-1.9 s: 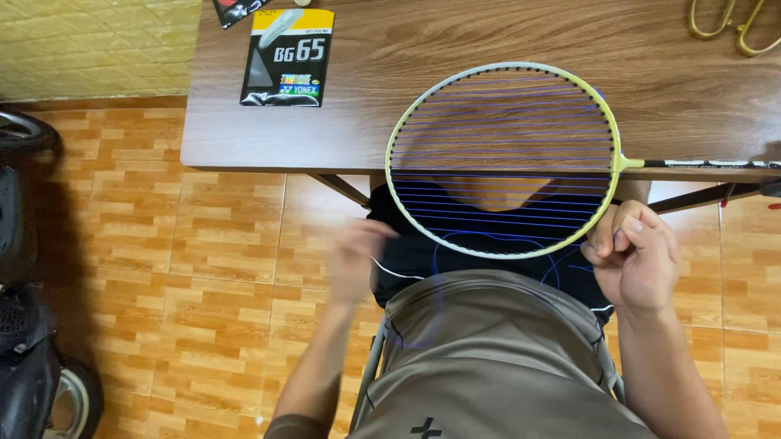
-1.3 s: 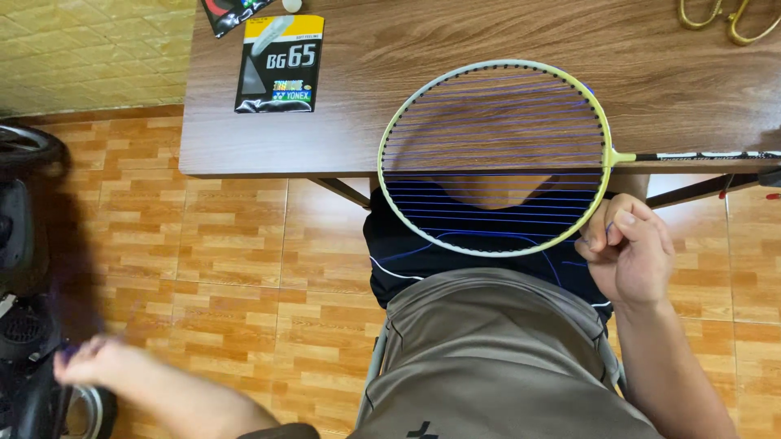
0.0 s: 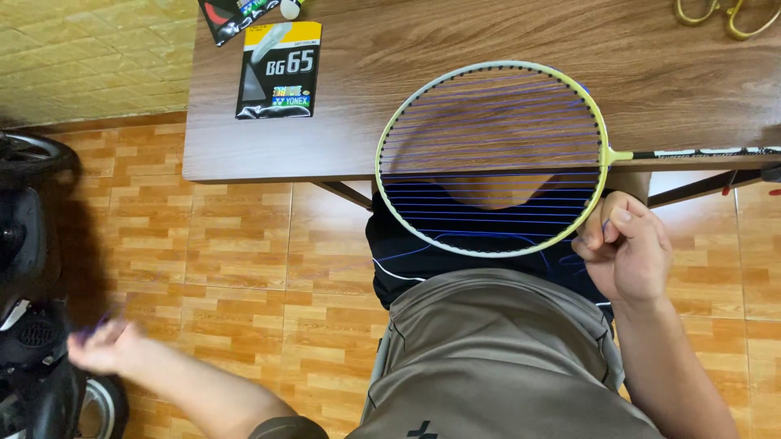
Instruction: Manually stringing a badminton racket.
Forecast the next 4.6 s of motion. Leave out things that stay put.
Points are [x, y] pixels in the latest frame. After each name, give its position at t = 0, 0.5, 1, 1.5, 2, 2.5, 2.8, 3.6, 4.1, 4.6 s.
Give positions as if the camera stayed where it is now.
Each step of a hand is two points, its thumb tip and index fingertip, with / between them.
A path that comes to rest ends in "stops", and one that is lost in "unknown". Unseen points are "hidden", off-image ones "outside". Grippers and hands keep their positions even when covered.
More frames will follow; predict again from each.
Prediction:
blue badminton string: [470, 234] [467, 229] [481, 233] [468, 222] [473, 223] [471, 225] [469, 231] [465, 233] [469, 231] [407, 240]
left hand: [70, 330]/[95, 340] [275, 233]/[281, 232] [256, 231]/[259, 243] [165, 293]/[176, 301] [420, 250]/[426, 258] [407, 254]/[411, 260] [412, 252]/[414, 260] [182, 283]/[190, 291] [430, 247]/[437, 258] [240, 236]/[247, 246]
right hand: [623, 210]/[616, 234] [620, 210]/[614, 238] [629, 214]/[621, 237] [626, 208]/[620, 236] [625, 210]/[619, 234] [625, 212]/[621, 236] [625, 212]/[620, 234] [627, 210]/[621, 236] [631, 212]/[625, 238] [635, 213]/[631, 238]

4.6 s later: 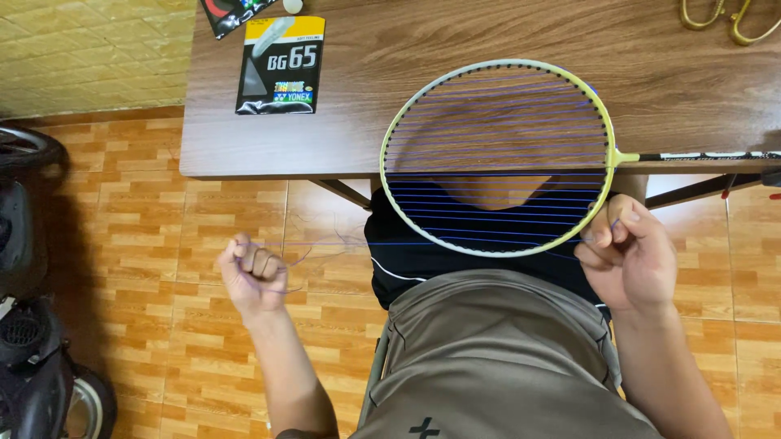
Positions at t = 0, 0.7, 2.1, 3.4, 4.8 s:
blue badminton string: [403, 244] [379, 242] [412, 243] [427, 244] [443, 239]
left hand: [233, 242]/[240, 252] [165, 240]/[175, 252] [432, 252]/[427, 251] [404, 241]/[397, 248] [417, 240]/[412, 245]
right hand: [629, 214]/[626, 240] [605, 250]/[593, 260] [432, 242]/[438, 233] [492, 253]/[496, 241] [662, 128]/[637, 129]

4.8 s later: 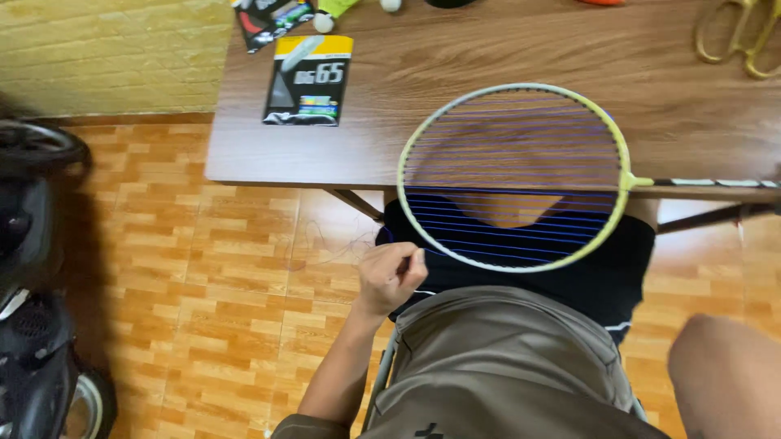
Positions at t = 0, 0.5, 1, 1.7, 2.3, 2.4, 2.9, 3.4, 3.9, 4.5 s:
blue badminton string: [445, 248] [435, 244] [435, 250] [420, 254] [418, 257] [414, 258] [413, 258] [415, 252] [416, 250] [420, 245]
left hand: [420, 249]/[416, 254] [405, 247]/[402, 252] [404, 254]/[403, 258] [408, 255]/[406, 259] [386, 268]/[392, 252] [370, 263]/[376, 243] [395, 253]/[389, 242] [395, 250]/[395, 246] [410, 255]/[403, 249] [409, 243]/[402, 242]

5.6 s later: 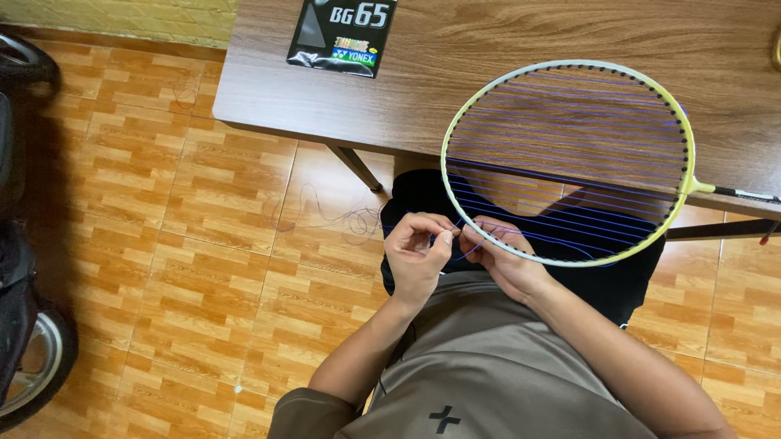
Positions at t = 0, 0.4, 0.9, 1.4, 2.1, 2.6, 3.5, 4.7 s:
blue badminton string: [459, 232] [460, 232] [465, 230] [471, 226] [479, 222] [481, 223] [519, 236] [470, 221]
left hand: [449, 235]/[442, 230] [450, 236]/[444, 230] [452, 228]/[449, 222] [454, 226]/[451, 225] [462, 227]/[471, 208] [461, 229]/[473, 218] [508, 242]/[514, 228] [616, 257]/[625, 248]
right hand: [470, 229]/[467, 239] [472, 228]/[467, 237] [483, 227]/[473, 221] [485, 218]/[475, 212] [479, 218]/[473, 212] [473, 222]/[473, 217] [549, 240]/[542, 244] [571, 234]/[565, 235]

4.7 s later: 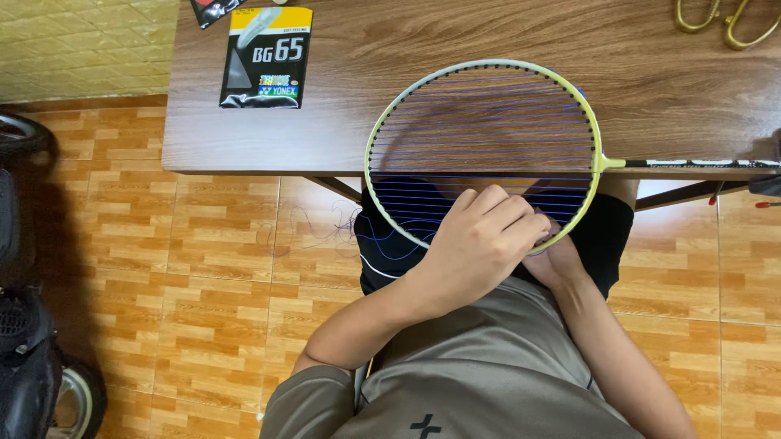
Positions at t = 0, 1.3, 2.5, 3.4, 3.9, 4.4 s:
blue badminton string: [421, 223] [475, 236] [476, 227] [482, 230] [487, 232] [488, 231]
left hand: [536, 239]/[542, 228] [529, 421]/[542, 426] [186, 210]/[192, 227] [374, 194]/[388, 212] stops
right hand: [533, 215]/[527, 217] [585, 351]/[570, 315] [737, 310]/[736, 317] [568, 245]/[556, 263] unknown

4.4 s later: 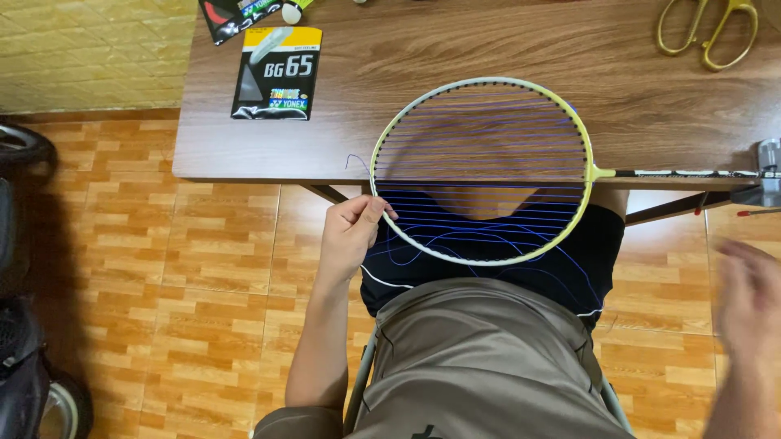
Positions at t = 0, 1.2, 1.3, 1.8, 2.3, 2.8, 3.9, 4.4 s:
left hand: [377, 200]/[389, 218] [375, 201]/[387, 219] [376, 202]/[389, 220] [374, 199]/[387, 218] [375, 198]/[387, 217] [445, 252]/[426, 249] [464, 246]/[452, 240] [466, 238]/[464, 234]
right hand: [724, 269]/[716, 258] [742, 293]/[744, 292] [684, 272]/[680, 262] [688, 243]/[662, 266] [622, 245]/[633, 243] [579, 243]/[578, 251] [602, 227]/[596, 239] [600, 226]/[595, 240]

